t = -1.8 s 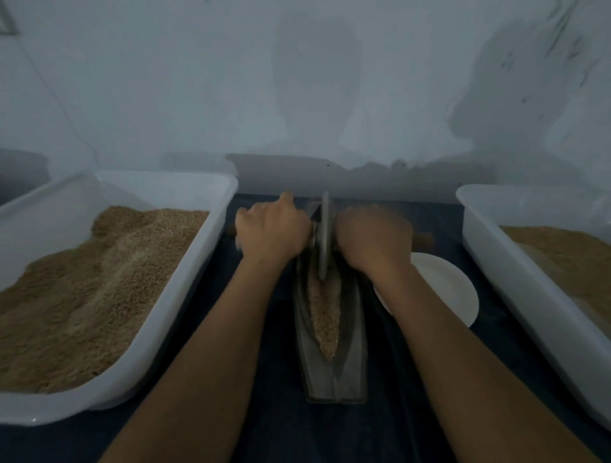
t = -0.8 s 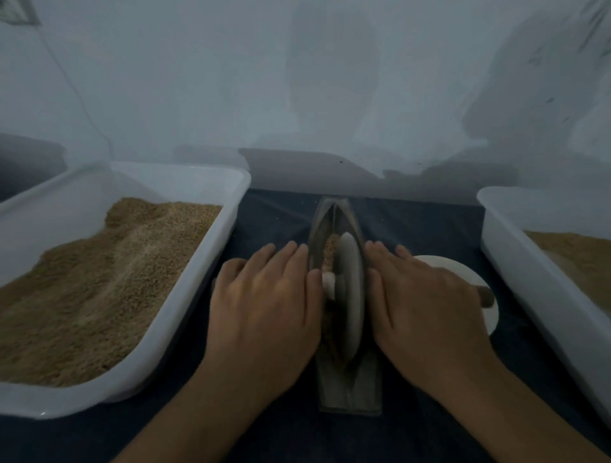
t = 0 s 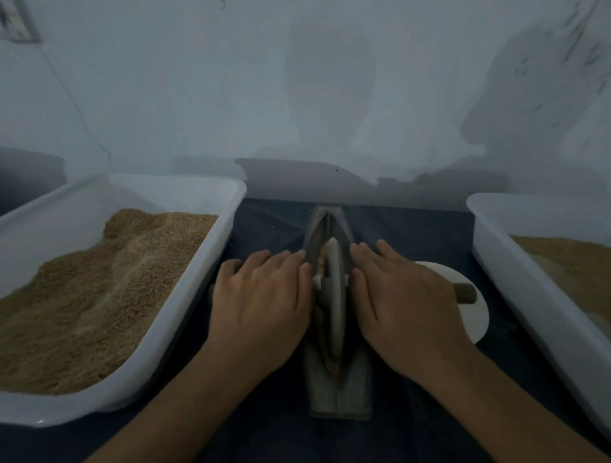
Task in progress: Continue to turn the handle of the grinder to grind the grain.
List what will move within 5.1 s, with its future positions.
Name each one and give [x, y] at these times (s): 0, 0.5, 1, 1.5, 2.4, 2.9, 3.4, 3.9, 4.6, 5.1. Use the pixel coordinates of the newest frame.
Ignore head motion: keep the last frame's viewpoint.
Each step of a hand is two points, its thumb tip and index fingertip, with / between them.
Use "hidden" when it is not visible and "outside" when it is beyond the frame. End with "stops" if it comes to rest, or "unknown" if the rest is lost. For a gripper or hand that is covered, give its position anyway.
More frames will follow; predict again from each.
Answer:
metal grinding wheel with white-wrapped wooden handle: [334, 289] [337, 277] [335, 238] [328, 252] [329, 249] [334, 239] [331, 275] [335, 289] [328, 289] [335, 259]
left hand: [302, 264]/[303, 263] [299, 260]/[292, 277] [302, 220]/[297, 232] [300, 233]/[298, 217] [298, 228]/[291, 252] [296, 221]/[292, 242] [299, 257]/[294, 239] [298, 271]/[295, 257] [294, 276]/[288, 263] [307, 239]/[296, 234]
right hand: [356, 265]/[354, 246] [357, 258]/[354, 244] [355, 213]/[358, 214] [352, 223]/[352, 221] [354, 220]/[358, 232] [358, 212]/[359, 220] [350, 253]/[352, 231] [361, 268]/[363, 243] [354, 266]/[357, 245] [357, 232]/[358, 243]

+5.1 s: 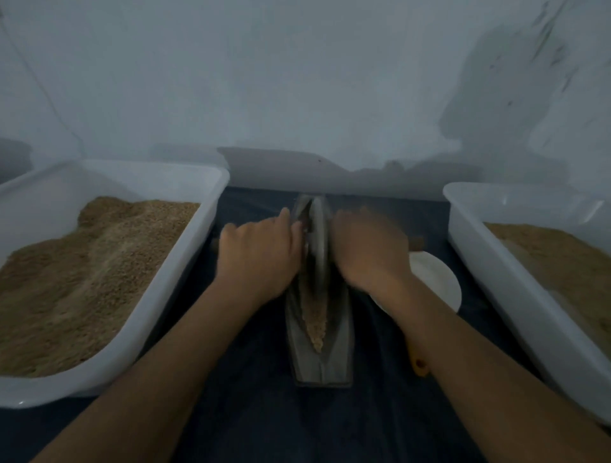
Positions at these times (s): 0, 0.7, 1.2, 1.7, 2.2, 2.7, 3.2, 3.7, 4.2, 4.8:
metal grinding wheel with white-wrapped wooden handle: [319, 244] [324, 253] [315, 221] [315, 244] [322, 276] [314, 244] [305, 226] [313, 249] [326, 272] [316, 242]
left hand: [291, 224]/[280, 220] [291, 231]/[281, 220] [285, 202]/[279, 219] [292, 227]/[288, 219] [288, 264]/[287, 244] [287, 229]/[284, 237] [283, 214]/[277, 222] [290, 237]/[286, 236] [298, 267]/[287, 243] [286, 235]/[286, 247]
right hand: [340, 217]/[341, 229] [346, 230]/[346, 226] [345, 198]/[345, 218] [336, 219]/[339, 212] [346, 260]/[346, 234] [334, 223]/[338, 213] [333, 197]/[337, 210] [334, 223]/[335, 211] [348, 252]/[343, 234] [336, 218]/[340, 210]

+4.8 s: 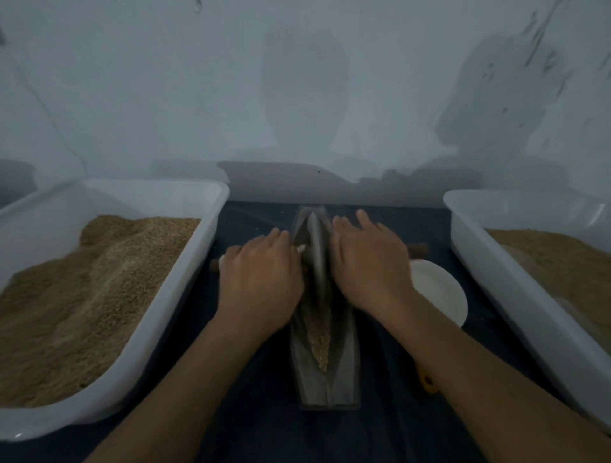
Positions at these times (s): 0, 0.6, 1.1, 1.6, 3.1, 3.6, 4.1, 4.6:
metal grinding wheel with white-wrapped wooden handle: [318, 256] [309, 231] [319, 254] [319, 285] [325, 289] [306, 237] [318, 269] [316, 278]
left hand: [287, 250]/[287, 261] [283, 222]/[282, 230] [286, 252]/[280, 234] [284, 288]/[284, 260] [290, 288]/[292, 258] [279, 228]/[276, 244] [282, 263]/[284, 251] [275, 276]/[279, 265]
right hand: [337, 231]/[341, 222] [332, 201]/[339, 217] [335, 221]/[334, 211] [342, 259]/[340, 242] [345, 266]/[343, 247] [325, 207]/[338, 213] [338, 242]/[335, 227] [338, 254]/[334, 238]

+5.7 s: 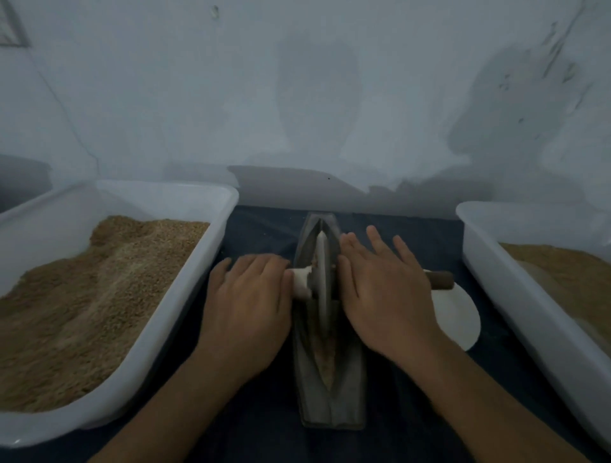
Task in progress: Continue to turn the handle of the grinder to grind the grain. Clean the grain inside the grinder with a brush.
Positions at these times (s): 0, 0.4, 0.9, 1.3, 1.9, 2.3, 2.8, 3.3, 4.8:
metal grinding wheel with white-wrapped wooden handle: [323, 282] [322, 253] [328, 258] [327, 279] [329, 238] [324, 291] [320, 255] [320, 260] [304, 218]
brush with orange handle: hidden [433, 395] [433, 395] [433, 395] [433, 395] [433, 395] [433, 395] [433, 395] [335, 233]
left hand: [279, 269]/[288, 280] [282, 241]/[281, 257] [286, 266]/[288, 262] [284, 279]/[291, 275] [289, 225]/[290, 239] [286, 284]/[294, 276] [288, 248]/[279, 272] [285, 278]/[291, 252] [282, 256]/[278, 233]
right hand: [344, 253]/[341, 236] [341, 223]/[346, 219] [345, 229]/[342, 217] [344, 254]/[342, 234] [349, 218]/[345, 215] [346, 266]/[344, 244] [334, 222]/[330, 224] [436, 320]/[410, 308] [357, 219]/[352, 227]

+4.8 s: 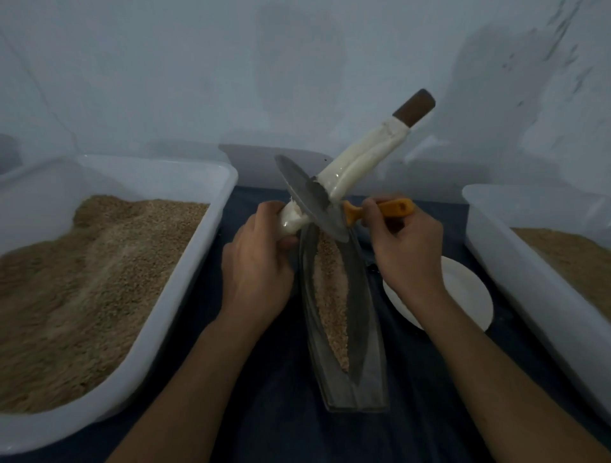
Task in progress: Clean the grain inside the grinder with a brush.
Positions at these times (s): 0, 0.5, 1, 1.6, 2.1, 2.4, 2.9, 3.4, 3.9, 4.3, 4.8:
metal grinding wheel with white-wrapped wooden handle: [313, 198] [309, 193] [308, 194] [311, 198] [309, 200] [306, 201] [301, 198] [299, 198] stops
brush with orange handle: [361, 212] [365, 229] [352, 238] [355, 244] [392, 272] [364, 288] [359, 295] [369, 289] [366, 282] [356, 274] [360, 253]
left hand: [289, 238]/[286, 214] [290, 237]/[285, 212] [286, 237]/[281, 213] [292, 240]/[285, 217] [291, 243]/[289, 223] [291, 244]/[287, 225] [287, 241]/[283, 224] [285, 241]/[280, 224] stops
right hand: [370, 200]/[364, 208] [390, 188]/[384, 228] [369, 201]/[368, 240] [373, 201]/[375, 243] [411, 192]/[418, 243] [373, 211]/[385, 259] [368, 210]/[383, 261] [382, 206]/[390, 258] [374, 209]/[382, 258] [369, 209]/[381, 260] [384, 198]/[390, 248]

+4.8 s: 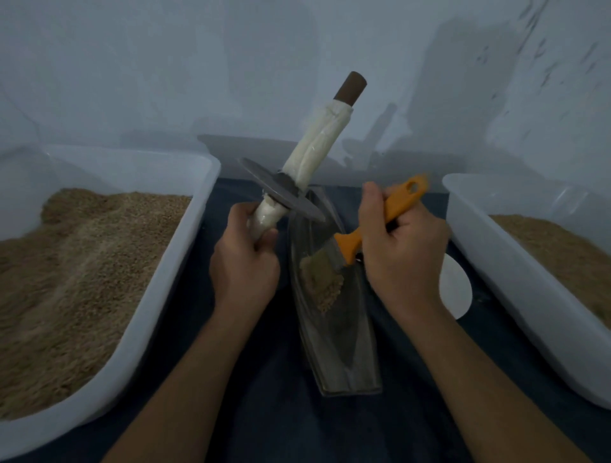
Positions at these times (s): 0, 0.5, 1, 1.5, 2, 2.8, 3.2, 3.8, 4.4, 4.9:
metal grinding wheel with white-wrapped wooden handle: [283, 189] [278, 186] [270, 183] [270, 184] [277, 186] [277, 187] [280, 188] [278, 188] [276, 187] [289, 191]
brush with orange handle: [353, 240] [353, 224] [340, 232] [342, 240] [371, 223] [359, 242] [362, 245] [368, 221] [349, 228] [366, 228]
right hand: [373, 187]/[378, 235] [372, 185]/[371, 224] [356, 191]/[359, 233] [355, 194]/[363, 238] [398, 172]/[399, 224] [374, 186]/[391, 236] [374, 186]/[394, 237] [389, 172]/[395, 223] [360, 189]/[371, 234] [391, 185]/[379, 214]

